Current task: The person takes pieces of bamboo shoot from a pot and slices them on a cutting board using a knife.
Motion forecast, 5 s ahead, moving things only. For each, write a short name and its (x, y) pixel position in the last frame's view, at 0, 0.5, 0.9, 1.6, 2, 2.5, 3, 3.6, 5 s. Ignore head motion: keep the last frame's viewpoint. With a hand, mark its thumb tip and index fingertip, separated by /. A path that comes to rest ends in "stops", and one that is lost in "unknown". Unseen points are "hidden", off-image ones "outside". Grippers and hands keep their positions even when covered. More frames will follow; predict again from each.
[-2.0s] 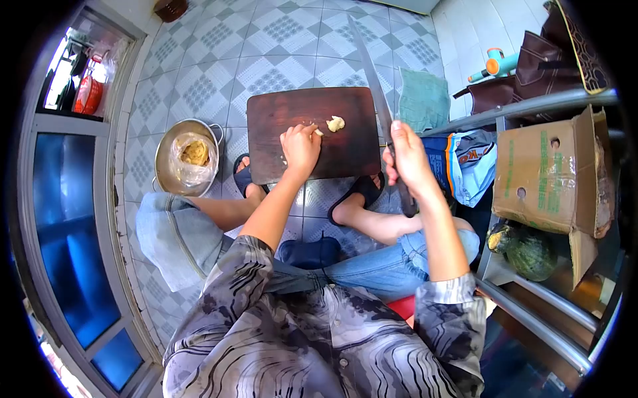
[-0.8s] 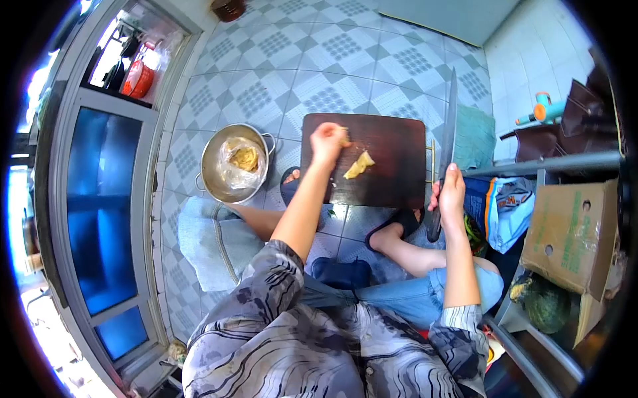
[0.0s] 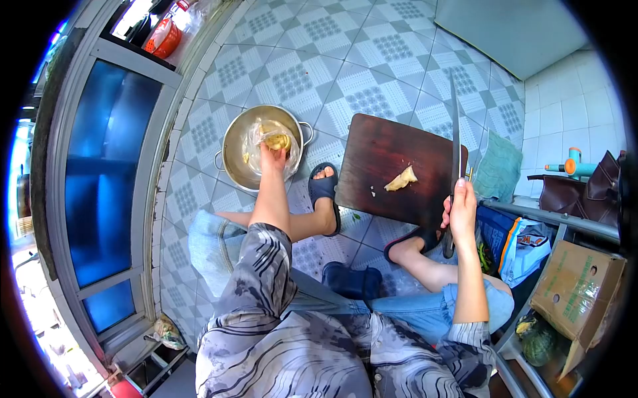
long kitchen knife: (457, 159) (460, 164) (458, 176) (412, 184) (406, 185) (403, 185) (397, 169) (403, 188) (398, 160)
left hand: (261, 141)/(269, 140) (268, 143)/(271, 145) (387, 168)/(378, 163) (398, 182)/(392, 184) (399, 186)/(395, 178) (400, 191)/(403, 182) (401, 189)/(403, 181) stops
right hand: (462, 179)/(454, 194) (465, 185)/(458, 200) (460, 194)/(454, 206) (422, 209)/(426, 215) (415, 212)/(424, 215) (410, 215)/(417, 218) (402, 200)/(411, 203) (404, 220)/(414, 224) (401, 188)/(411, 191)

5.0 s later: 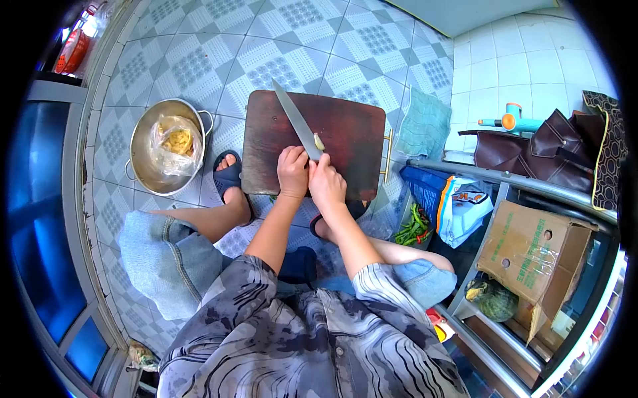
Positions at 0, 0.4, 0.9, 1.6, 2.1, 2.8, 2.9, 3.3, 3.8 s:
long kitchen knife: (304, 133) (306, 138) (316, 151) (308, 132) (316, 148) (310, 136) (311, 139) (320, 156) (324, 163)
right hand: (312, 163)/(323, 165) (316, 168)/(328, 170) (322, 184)/(334, 187) (314, 164)/(328, 166) (322, 179)/(335, 182) (316, 166)/(328, 168) (317, 169)/(329, 171) (323, 186)/(336, 187) (327, 193)/(339, 195)

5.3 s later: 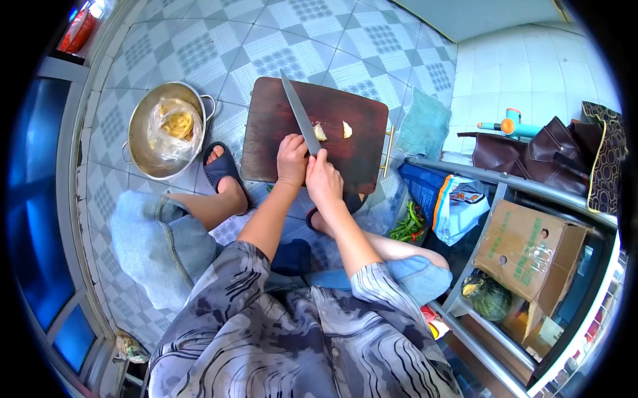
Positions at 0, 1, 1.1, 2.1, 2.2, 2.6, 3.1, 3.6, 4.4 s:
long kitchen knife: (306, 127) (315, 141) (310, 125) (321, 148) (316, 133) (326, 158) (328, 158) (326, 152) (339, 150)
right hand: (311, 158)/(321, 160) (318, 171)/(327, 173) (314, 155)/(325, 157) (325, 180)/(334, 180) (321, 163)/(333, 162) (329, 194)/(343, 192) (331, 188)/(343, 187) (328, 186)/(342, 184) (343, 182)/(346, 184)

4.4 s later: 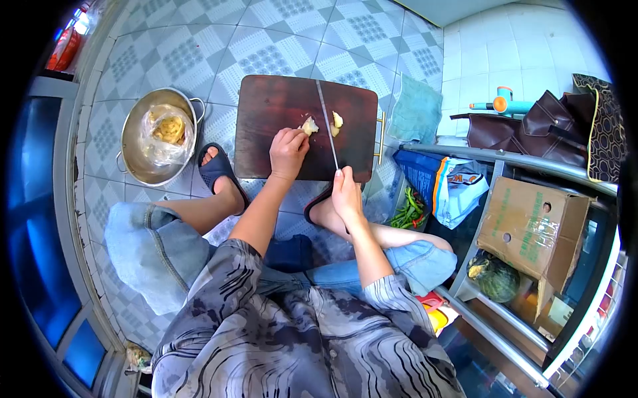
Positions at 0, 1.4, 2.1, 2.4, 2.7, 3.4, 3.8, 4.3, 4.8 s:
long kitchen knife: (330, 139) (310, 138) (311, 138) (311, 135) (308, 127) (307, 121) (307, 119) (333, 133) (311, 144)
right hand: (337, 171)/(340, 174) (314, 170)/(325, 172) (316, 171)/(326, 173) (316, 168)/(328, 169) (315, 159)/(325, 160) (312, 153)/(325, 152) (314, 149)/(325, 149) (339, 163)/(343, 167) (323, 177)/(332, 178)

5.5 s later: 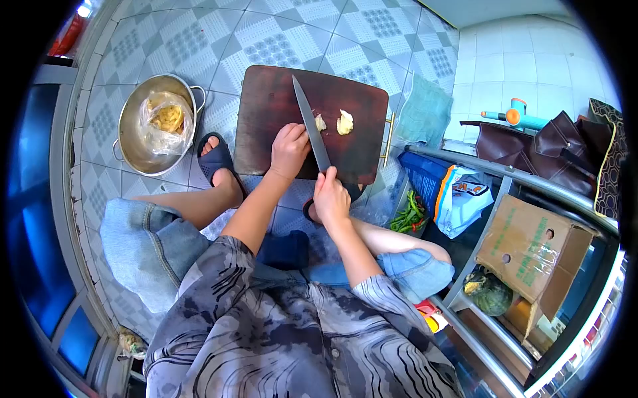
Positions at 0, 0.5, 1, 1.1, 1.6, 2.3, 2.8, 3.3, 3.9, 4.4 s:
long kitchen knife: (315, 139) (320, 144) (321, 145) (321, 143) (325, 151) (322, 129) (332, 137) (326, 145) (311, 118) (320, 135)
right hand: (320, 175)/(329, 176) (323, 177)/(332, 178) (321, 181)/(330, 183) (319, 179)/(329, 182) (324, 187)/(335, 189) (325, 160)/(335, 162) (341, 167)/(346, 172) (337, 176)/(344, 180) (317, 154)/(328, 154) (325, 171)/(334, 171)

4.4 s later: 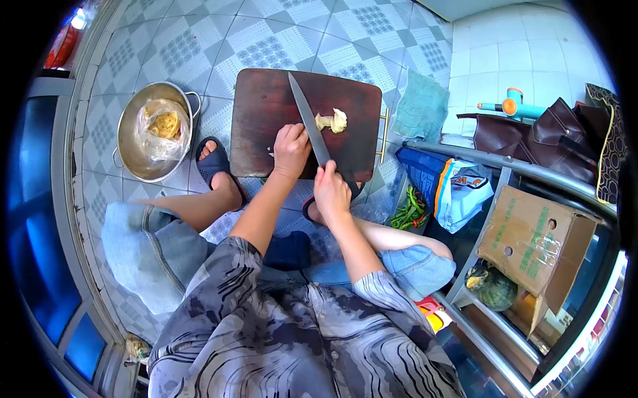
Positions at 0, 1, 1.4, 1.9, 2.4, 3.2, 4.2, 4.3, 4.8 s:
long kitchen knife: (314, 134) (322, 142) (319, 133) (312, 111) (316, 132) (308, 120) (304, 144) stops
tapered bamboo shoot piece: (313, 125) (316, 126) (317, 125) (315, 125) (318, 144) (311, 139) stops
left hand: (309, 140)/(310, 129) (310, 137)/(309, 128) (310, 136)/(310, 128) (309, 138)/(309, 128) (314, 153)/(315, 142) (309, 151)/(309, 141) (303, 154)/(303, 143) stops
right hand: (320, 169)/(330, 170) (323, 178)/(334, 179) (321, 165)/(332, 166) (315, 143)/(329, 144) (323, 165)/(333, 166) (324, 152)/(332, 153) (314, 178)/(322, 177) stops

